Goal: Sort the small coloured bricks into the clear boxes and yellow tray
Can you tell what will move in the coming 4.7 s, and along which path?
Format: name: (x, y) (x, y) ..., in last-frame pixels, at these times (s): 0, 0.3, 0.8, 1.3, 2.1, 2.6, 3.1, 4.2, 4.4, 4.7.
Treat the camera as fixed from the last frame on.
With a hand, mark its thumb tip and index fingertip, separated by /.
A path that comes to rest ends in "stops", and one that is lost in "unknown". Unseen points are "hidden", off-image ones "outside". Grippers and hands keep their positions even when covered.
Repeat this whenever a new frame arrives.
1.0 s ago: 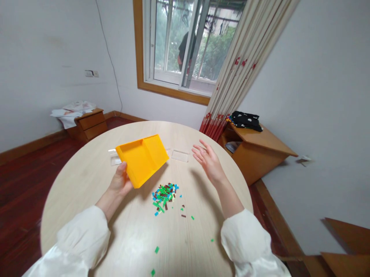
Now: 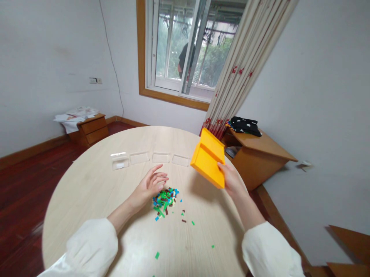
yellow tray: hidden (219, 176) (215, 178) (211, 178) stops
pile of small coloured bricks: (165, 199) (165, 199) (165, 199) (165, 199) (167, 182) (163, 192) (161, 186) (161, 188) (162, 193) (162, 193)
left hand: (163, 187)/(161, 165) (147, 174)/(148, 172) (134, 260)/(149, 252) (168, 274)/(178, 238) (164, 185)/(169, 174) (153, 220)/(159, 179) (166, 203)/(168, 177) (168, 192)/(163, 169) (156, 185)/(159, 173) (158, 187)/(157, 177)

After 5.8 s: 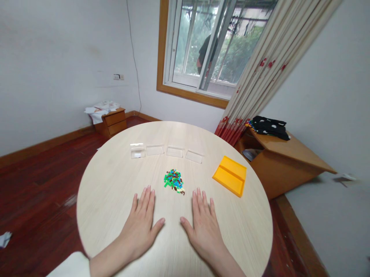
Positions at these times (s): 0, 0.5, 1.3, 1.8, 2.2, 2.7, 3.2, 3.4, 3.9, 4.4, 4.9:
clear plastic box: (175, 152) (175, 152) (175, 152) (175, 152) (175, 152) (177, 159) stops
clear plastic box: (194, 156) (194, 156) (194, 156) (194, 157) (194, 158) (197, 166) stops
left hand: (162, 219)/(156, 191) (160, 216)/(156, 193) (143, 162)/(145, 161) (155, 159)/(150, 151) (154, 161)/(150, 154) (146, 161)/(149, 160) (146, 161)/(148, 161) (145, 161)/(148, 161) (144, 161)/(146, 159) (149, 162)/(151, 162) (156, 164)/(154, 169)
right hand: (182, 217)/(192, 192) (184, 215)/(189, 194) (202, 169)/(206, 160) (185, 163)/(189, 155) (177, 161)/(180, 155) (179, 172)/(181, 161) (170, 193)/(172, 175) (171, 192)/(172, 175) (172, 190)/(171, 176) (173, 189)/(172, 176) (176, 185)/(173, 176)

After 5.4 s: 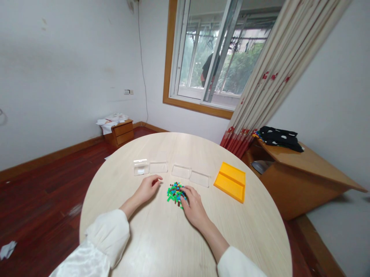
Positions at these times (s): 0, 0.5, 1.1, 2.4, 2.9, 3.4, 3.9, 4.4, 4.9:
pile of small coloured bricks: (176, 193) (176, 193) (176, 193) (176, 193) (176, 193) (176, 194) (177, 195) (174, 195) (176, 202)
left hand: (159, 181)/(163, 181) (165, 185)/(163, 190) (171, 191)/(173, 182) (166, 176)/(168, 174) (158, 172)/(158, 172) (160, 172)/(160, 175) (174, 187)/(177, 188) (144, 172)/(145, 167) (138, 167)/(140, 163)
right hand: (183, 197)/(179, 189) (183, 197)/(179, 189) (181, 197)/(180, 187) (185, 189)/(182, 183) (185, 188)/(181, 184) (182, 190)/(179, 183) (180, 183)/(176, 178) (169, 200)/(168, 188) (172, 211)/(168, 199)

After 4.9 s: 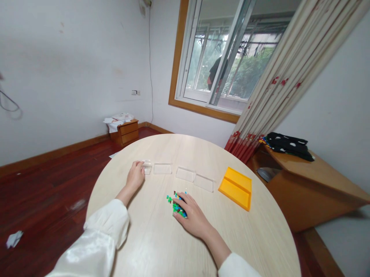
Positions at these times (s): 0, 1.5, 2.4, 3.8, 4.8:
right hand: (175, 214)/(171, 201) (189, 186)/(187, 189) (190, 185)/(186, 183) (187, 191)/(186, 194) (183, 190)/(181, 192)

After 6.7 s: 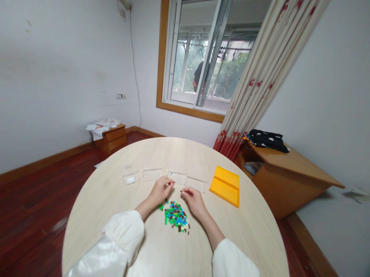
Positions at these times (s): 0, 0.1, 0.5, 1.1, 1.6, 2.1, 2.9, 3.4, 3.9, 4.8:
yellow tray: (225, 185) (225, 185) (225, 185) (225, 185) (225, 185) (225, 185) (225, 185) (225, 185) (225, 184) (197, 166)
clear box with label: (131, 177) (131, 177) (131, 177) (131, 177) (131, 177) (128, 174) (118, 184) (113, 184) stops
clear plastic box: (152, 175) (152, 175) (152, 175) (152, 175) (152, 175) (152, 175) (138, 179) (134, 178) stops
clear plastic box: (177, 178) (177, 178) (177, 178) (177, 178) (177, 178) (177, 178) (157, 175) (154, 174) (151, 172) (151, 172)
clear plastic box: (195, 184) (195, 184) (195, 184) (195, 183) (196, 185) (196, 184) (177, 174) (171, 172) (165, 167) (165, 167)
small brown brick: (181, 191) (181, 191) (180, 192) (189, 178) (162, 163) stops
left hand: (173, 184)/(175, 185) (176, 187)/(179, 186) (178, 191)/(181, 192) (184, 179)/(185, 181) (186, 178)/(186, 180) (140, 182)/(141, 173) (132, 187)/(132, 190) (128, 189)/(129, 188) (124, 191)/(127, 186) (126, 192)/(129, 187)
right hand: (181, 192)/(180, 194) (181, 191)/(181, 193) (180, 191)/(180, 195) (204, 185)/(200, 186) (203, 188)/(199, 187) (181, 185)/(180, 177) (168, 181)/(165, 178) (168, 180)/(165, 171) (216, 196)/(215, 189) (184, 174)/(187, 173)

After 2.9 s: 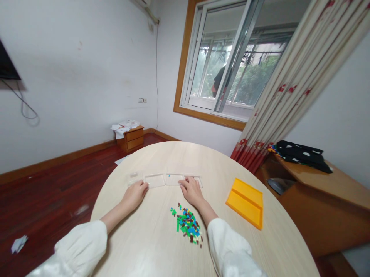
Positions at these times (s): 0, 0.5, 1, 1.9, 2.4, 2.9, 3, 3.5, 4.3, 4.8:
yellow tray: (246, 202) (246, 202) (245, 200) (213, 174) (209, 173) (208, 173) (208, 174) (209, 179) (207, 181) (202, 178)
clear box with label: (135, 182) (131, 181) (130, 181) (130, 182) (130, 184) (129, 185) (130, 185) (130, 185) (130, 186) (128, 189)
clear plastic box: (174, 179) (170, 177) (167, 175) stops
clear plastic box: (194, 181) (188, 178) (184, 172) stops
left hand: (147, 187)/(147, 190) (144, 188)/(144, 187) (141, 190)/(143, 185) (142, 190)/(144, 187) (142, 191)/(144, 188) (143, 191)/(145, 189) (143, 191)/(145, 188) (144, 192)/(147, 189) (143, 192)/(146, 191) (142, 195)/(145, 191)
right hand: (182, 186)/(179, 183) (182, 185)/(180, 176) (233, 211)/(232, 203) (198, 181)/(202, 181) (193, 177)/(196, 176) (190, 177)/(191, 177) (190, 178)/(191, 176) (191, 182)/(189, 174) (187, 183)/(183, 175) (182, 181)/(180, 174)

